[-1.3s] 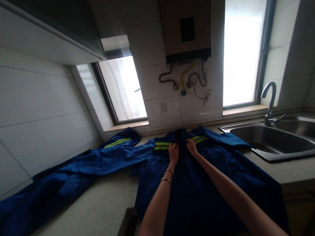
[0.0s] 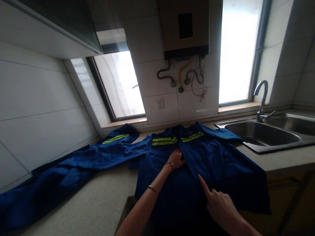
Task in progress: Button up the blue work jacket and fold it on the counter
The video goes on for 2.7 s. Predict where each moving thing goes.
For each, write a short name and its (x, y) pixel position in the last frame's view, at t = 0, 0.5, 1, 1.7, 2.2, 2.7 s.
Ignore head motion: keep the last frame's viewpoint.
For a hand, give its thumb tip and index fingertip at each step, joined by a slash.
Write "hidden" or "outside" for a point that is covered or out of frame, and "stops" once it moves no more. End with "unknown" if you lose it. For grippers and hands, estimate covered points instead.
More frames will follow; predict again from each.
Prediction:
left hand: (187, 159)/(187, 150) (203, 158)/(204, 160) (198, 178)/(196, 181) (192, 173)/(194, 177) (175, 152)/(175, 140) (162, 145)/(165, 140)
right hand: (214, 203)/(201, 177) (220, 155)/(215, 145) (207, 164)/(203, 148) (193, 174)/(206, 180) (187, 136)/(186, 137) (183, 132)/(184, 131)

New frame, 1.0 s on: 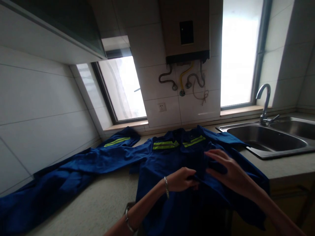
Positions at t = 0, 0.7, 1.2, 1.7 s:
left hand: (200, 184)/(198, 188) (194, 180)/(196, 184) (176, 157)/(177, 144) (163, 150)/(167, 145)
right hand: (209, 170)/(205, 153) (195, 180)/(208, 187) (189, 140)/(187, 141) (185, 136)/(186, 135)

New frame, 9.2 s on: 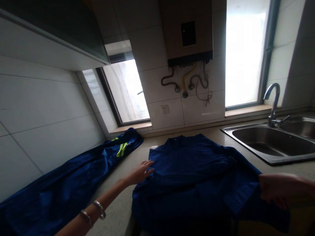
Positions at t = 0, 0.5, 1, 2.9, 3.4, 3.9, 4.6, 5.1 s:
left hand: (152, 170)/(154, 162) (167, 171)/(165, 162) (174, 157)/(171, 150) (160, 163)/(163, 157) (160, 162)/(163, 156) (160, 163)/(163, 156) (159, 163)/(163, 157) (186, 153)/(185, 151)

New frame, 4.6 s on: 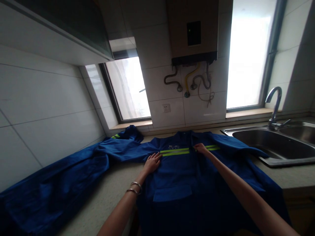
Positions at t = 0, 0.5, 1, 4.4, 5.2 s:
left hand: (159, 161)/(162, 155) (186, 151)/(185, 150) (188, 148)/(189, 148) (194, 152)/(190, 148) (188, 149)/(189, 149)

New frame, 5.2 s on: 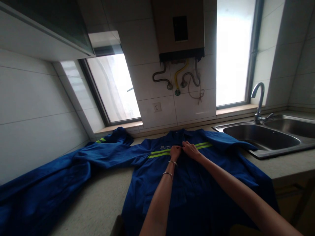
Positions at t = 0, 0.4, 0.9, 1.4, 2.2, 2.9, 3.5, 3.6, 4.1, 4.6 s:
left hand: (181, 148)/(182, 149) (180, 147)/(181, 146) (182, 146)/(183, 149) (187, 155)/(184, 158) (188, 151)/(185, 155) (190, 149)/(186, 155) (196, 172)/(189, 176) (196, 171)/(189, 175) (196, 169)/(188, 172) (195, 166)/(188, 171)
right hand: (184, 148)/(185, 150) (184, 147)/(183, 146) (189, 142)/(188, 141) (187, 150)/(186, 149) (188, 156)/(188, 157) (193, 156)/(193, 146) (198, 173)/(195, 173) (201, 184)/(196, 185) (197, 180)/(193, 182) (196, 178)/(198, 173)

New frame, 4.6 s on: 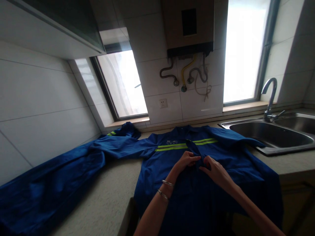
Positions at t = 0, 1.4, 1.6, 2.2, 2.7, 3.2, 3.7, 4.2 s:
left hand: (201, 158)/(194, 162) (203, 156)/(202, 163) (203, 156)/(201, 163) (200, 152)/(200, 157) (200, 152)/(193, 152) (212, 182)/(209, 176) (215, 179)/(208, 168) (207, 172)/(209, 173)
right hand: (202, 169)/(204, 164) (207, 171)/(203, 166) (207, 170)/(203, 168) (203, 171)/(209, 171) (213, 172)/(209, 172) (215, 169)/(212, 166) (213, 172)/(211, 172) (211, 173)/(209, 172)

